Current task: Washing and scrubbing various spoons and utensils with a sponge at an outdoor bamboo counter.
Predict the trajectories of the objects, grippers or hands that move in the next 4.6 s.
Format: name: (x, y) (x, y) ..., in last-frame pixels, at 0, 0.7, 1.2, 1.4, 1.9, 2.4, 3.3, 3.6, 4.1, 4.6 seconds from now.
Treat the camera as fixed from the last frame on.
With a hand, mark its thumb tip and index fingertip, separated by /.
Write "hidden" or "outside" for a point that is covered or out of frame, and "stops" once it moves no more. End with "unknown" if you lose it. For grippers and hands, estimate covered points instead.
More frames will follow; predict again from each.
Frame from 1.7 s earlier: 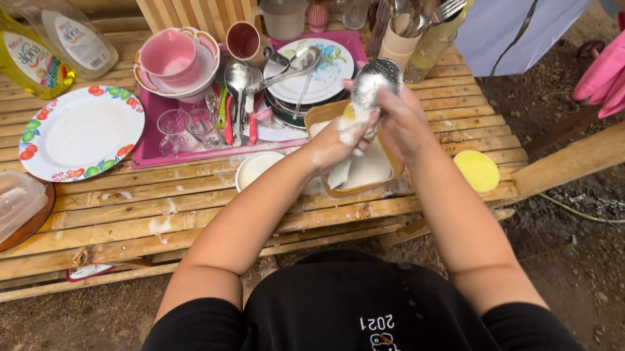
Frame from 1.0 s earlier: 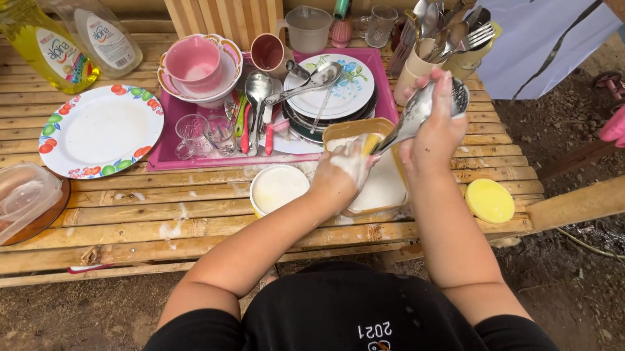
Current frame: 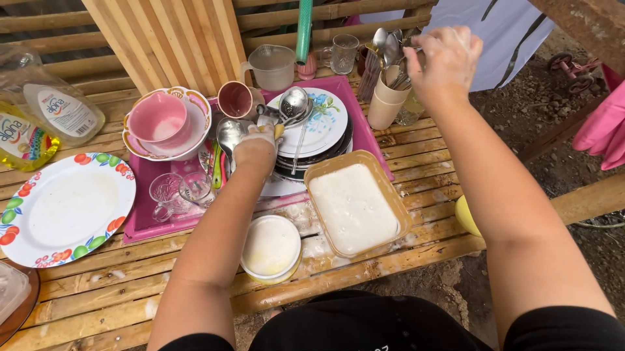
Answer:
yellow and green sponge: (277, 131) (292, 212) (336, 170) (343, 167) (377, 203) (372, 181) (360, 181) (351, 178) (350, 175) hidden
steel tablespoon: hidden (401, 41) (373, 198) (382, 189) (409, 195) (384, 201) (370, 201) (367, 200) (357, 218) (365, 214)
left hand: (274, 141)/(268, 125) (305, 217)/(296, 188) (373, 179)/(364, 169) (369, 169)/(362, 160) (365, 223)/(360, 215) (362, 195)/(363, 181) (359, 194)/(356, 182) (347, 193)/(345, 180) (362, 185)/(352, 160) (357, 180)/(363, 171)
right hand: (414, 51)/(419, 45) (415, 22)/(412, 20) (375, 180)/(366, 172) (386, 200)/(371, 195) (414, 200)/(396, 193) (383, 212)/(374, 191) (377, 221)/(363, 200) (376, 216)/(364, 196) (363, 220)/(356, 212) (370, 221)/(364, 209)

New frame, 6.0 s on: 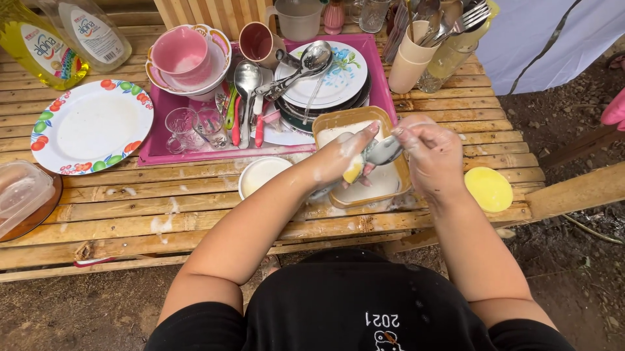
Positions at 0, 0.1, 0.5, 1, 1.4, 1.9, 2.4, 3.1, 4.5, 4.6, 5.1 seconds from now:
yellow and green sponge: (353, 169) (344, 171) (345, 171) (355, 151) (334, 113) (304, 81) (354, 116) (375, 127) (334, 134) (334, 130) (338, 92)
steel tablespoon: (371, 158) (383, 154) (385, 145) (385, 141) (373, 100) (320, 73) (318, 81) stops
slim gold utensil: (410, 27) (410, 27) (410, 27) (410, 27) (410, 27) outside outside (409, 140) (379, 138) (385, 117) (380, 124)
left hand: (373, 123)/(371, 162) (370, 132)/(363, 174) (376, 130)/(372, 167) (381, 159)/(350, 151) (349, 116)/(345, 117) (310, 79)/(303, 83) (350, 117)/(347, 114) (383, 143)/(381, 109) (352, 134)/(350, 145) (357, 130)/(355, 144) (363, 95)/(353, 85)
right hand: (400, 134)/(397, 135) (423, 121)/(422, 126) (425, 119)/(422, 123) (426, 124)/(420, 128) (431, 82)/(429, 77) outside outside (416, 156)/(403, 151) (408, 140)/(410, 126) (437, 117)/(429, 87) (381, 139)/(366, 130)

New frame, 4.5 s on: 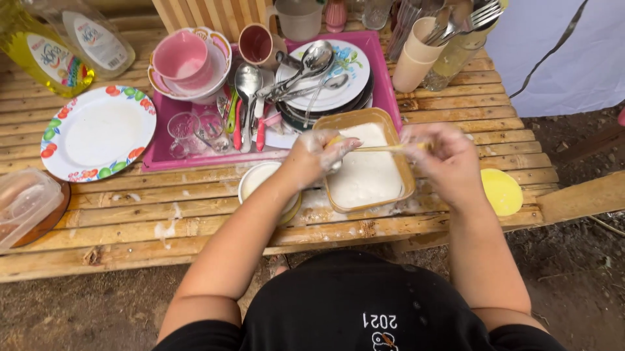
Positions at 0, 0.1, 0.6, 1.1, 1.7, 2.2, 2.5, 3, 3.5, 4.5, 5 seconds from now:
yellow and green sponge: (334, 143) (335, 138) (334, 104) hidden hidden hidden (338, 108) (367, 151) (336, 150) (279, 141) (156, 230)
slim gold utensil: (379, 148) (386, 124) (378, 132) (364, 156) (366, 165) (352, 159) (363, 128) (369, 141) (374, 116) (325, 91) (325, 91)
left hand: (352, 143)/(351, 153) (358, 138)/(357, 152) (360, 106)/(350, 95) (370, 112)/(367, 129) (376, 151)/(358, 152) (371, 115)/(357, 120) (317, 79)/(336, 76) (366, 106)/(377, 154) (348, 142)/(348, 156) (280, 157)/(280, 99) (169, 225)/(139, 197)
right hand: (410, 148)/(412, 133) (439, 125)/(430, 93) (383, 147)/(367, 137) (370, 174)/(360, 157) (377, 179)/(365, 179) (360, 175)/(348, 181) (370, 159)/(358, 164) (373, 141)/(385, 152) (420, 101)/(414, 105) (466, 8)/outside outside

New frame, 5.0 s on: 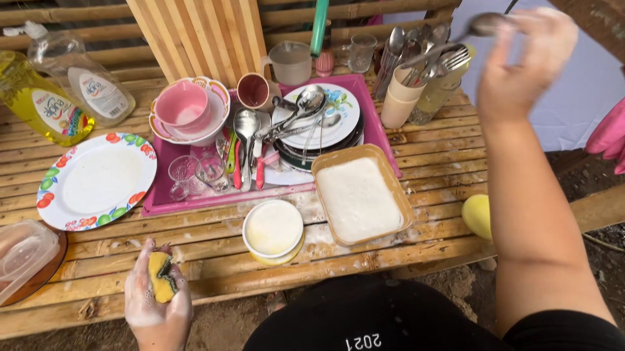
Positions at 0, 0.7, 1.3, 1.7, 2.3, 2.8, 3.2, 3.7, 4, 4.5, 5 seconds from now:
yellow and green sponge: (162, 276) outside (368, 194) (360, 184) (342, 165) (330, 160) (321, 158) (326, 159) (320, 151) (275, 147) (315, 158)
long steel spoon: (454, 41) (587, 332) (397, 190) (382, 196) (344, 206) (339, 207) (335, 206) (329, 190) (324, 190) (313, 179) (317, 155)
left hand: (174, 269)/(148, 242) (194, 335)/(167, 307) (347, 219)/(366, 182) (357, 209)/(359, 206) (331, 172)/(333, 162) (322, 180)/(325, 174) (317, 166)/(319, 163) (324, 172)/(320, 164) (316, 161)/(327, 149) (248, 127)/(274, 145) (295, 129)/(326, 128)
right hand: (508, 32)/(509, 28) outside/(614, 279) (401, 167)/(388, 163) (386, 177)/(372, 178) (381, 144)/(327, 163) (376, 140)/(319, 167) (362, 149)/(320, 178) (332, 191)/(324, 191) (330, 200)/(314, 193) (332, 194)/(323, 194) (323, 171)/(328, 145)

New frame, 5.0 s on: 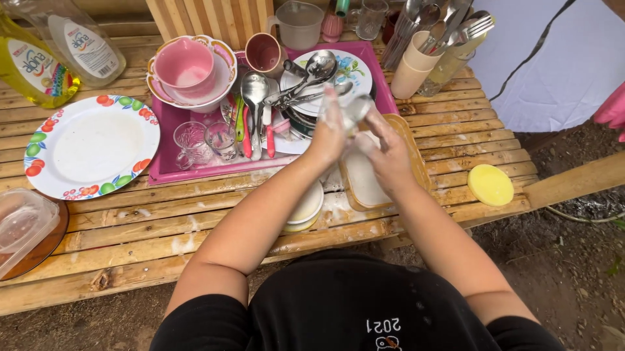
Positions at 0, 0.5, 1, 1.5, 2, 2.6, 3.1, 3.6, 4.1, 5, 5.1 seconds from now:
yellow and green sponge: (344, 122) (355, 150) (320, 85) (339, 81) (380, 91) (383, 115) (384, 132) (374, 133) (380, 131) (353, 103) (361, 113)
long steel spoon: (352, 119) (347, 153) (333, 72) (323, 83) (308, 98) stops
small steel spoon: hidden hidden hidden (444, 26) (390, 116) (412, 143) (393, 155) (378, 143) (377, 143) (367, 151) (369, 153)
left hand: (326, 90)/(354, 90) (343, 110)/(364, 142) (332, 89)/(314, 82) (346, 91)/(334, 69) (393, 102)/(389, 81) (383, 165)/(387, 157) (379, 145)/(380, 135) (362, 143)/(365, 130) (364, 146)/(368, 128) (352, 132)/(356, 117) (360, 140)/(362, 123)
right hand: (357, 135)/(362, 107) (367, 127)/(359, 122) (441, 38)/(443, 33) (442, 28)/(454, 28) (406, 90)/(409, 86) (417, 155)/(402, 159) (390, 161)/(380, 159) (378, 160)/(369, 150) (378, 166)/(370, 153) (372, 171)/(360, 163) (372, 171)/(360, 163)

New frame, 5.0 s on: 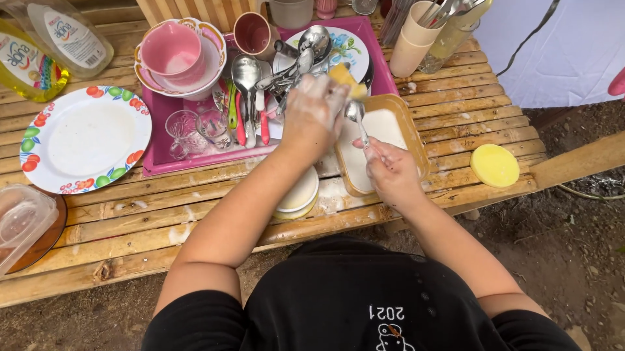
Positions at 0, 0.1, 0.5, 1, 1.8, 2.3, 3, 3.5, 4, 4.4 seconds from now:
yellow and green sponge: (346, 81) (353, 91) (355, 105) (351, 100) (316, 79) (334, 101) (358, 106) (351, 115) (344, 124) hidden
small steel spoon: (362, 132) (364, 133) (367, 136) (364, 135) (358, 133) (372, 131) (360, 139) (364, 149) (371, 144) (364, 161)
left hand: (345, 112)/(349, 95) (353, 120)/(355, 102) (348, 123)/(350, 112) (341, 120)/(346, 105) (318, 90)/(314, 82) (348, 111)/(336, 102) (368, 109)/(372, 105) (368, 118)/(372, 113) (369, 124)/(365, 127) (379, 129)/(379, 125)
right hand: (367, 152)/(355, 145) (368, 152)/(355, 144) (367, 151)/(354, 142) (366, 154)/(353, 145) (368, 156)/(356, 146) (374, 140)/(362, 153) (368, 153)/(358, 133) (362, 157)/(350, 154) (371, 149)/(359, 142) (359, 162)/(351, 157)

